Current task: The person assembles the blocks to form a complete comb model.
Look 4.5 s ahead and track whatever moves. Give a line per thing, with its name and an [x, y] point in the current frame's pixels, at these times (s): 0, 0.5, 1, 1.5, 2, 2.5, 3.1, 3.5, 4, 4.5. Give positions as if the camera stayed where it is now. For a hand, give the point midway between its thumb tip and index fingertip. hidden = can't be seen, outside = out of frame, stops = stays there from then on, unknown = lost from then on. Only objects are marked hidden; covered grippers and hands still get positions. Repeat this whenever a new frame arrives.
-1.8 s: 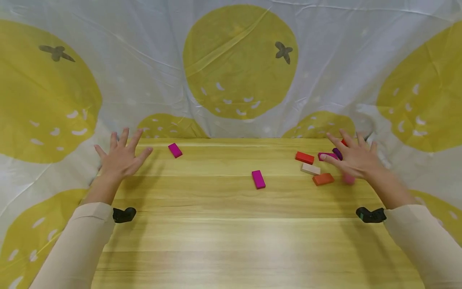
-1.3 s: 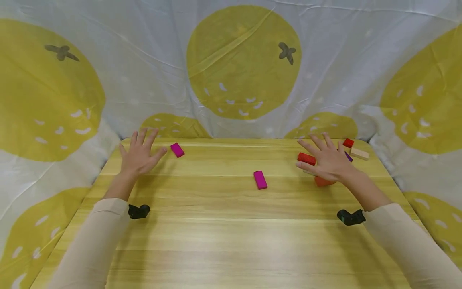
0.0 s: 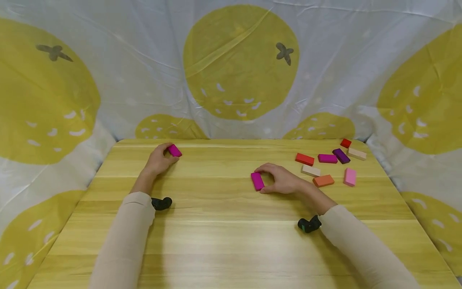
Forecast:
magenta rectangular block: [174, 150] [186, 150] [212, 150] [227, 150] [233, 151] [237, 151] stops
magenta rectangular block: [257, 181] [256, 179] [251, 173] [244, 170] [244, 171] [241, 168] [239, 166] stops
left hand: [168, 150] [182, 150] [207, 150] [223, 150] [225, 148] [229, 148] stops
right hand: [252, 182] [250, 180] [246, 175] [240, 171] [240, 170] [239, 168] [237, 166] stops

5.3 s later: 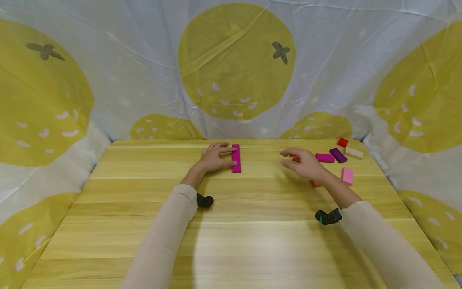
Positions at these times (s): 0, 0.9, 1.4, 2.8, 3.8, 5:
orange rectangular block: [315, 183] [319, 180] [321, 181] [244, 177] [241, 180] [237, 177]
right hand: [277, 159] [310, 181] [311, 184] [236, 178] [237, 181] [232, 179]

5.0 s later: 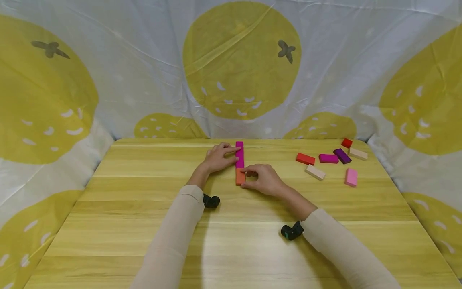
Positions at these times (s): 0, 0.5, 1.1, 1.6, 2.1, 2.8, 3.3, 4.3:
small red square block: [346, 143] [346, 143] [346, 143] [346, 143] [346, 143] [342, 146] [343, 142] [309, 157]
right hand: [235, 179] [241, 177] [292, 157] [321, 144] [337, 143] [343, 146] [340, 144] [307, 158]

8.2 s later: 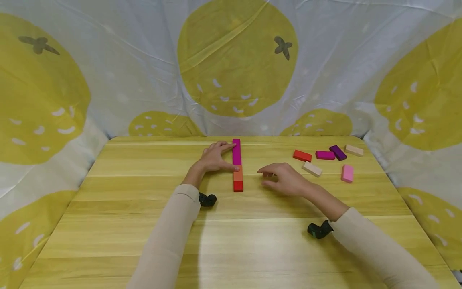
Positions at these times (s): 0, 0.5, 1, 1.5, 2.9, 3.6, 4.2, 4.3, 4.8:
natural wood rectangular block: [312, 169] [312, 169] [312, 169] [313, 170] [277, 182] [248, 197] [240, 200] stops
right hand: [256, 180] [281, 172] [304, 166] [306, 172] [271, 184] [242, 200] [233, 204] stops

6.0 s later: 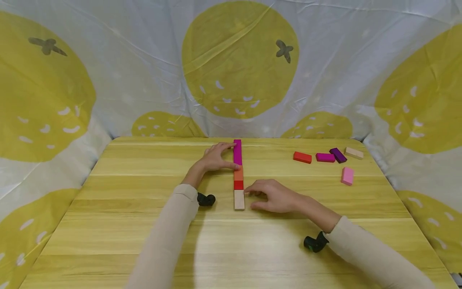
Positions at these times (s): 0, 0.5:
left hand: [233, 155] [236, 176]
right hand: [244, 200] [278, 168]

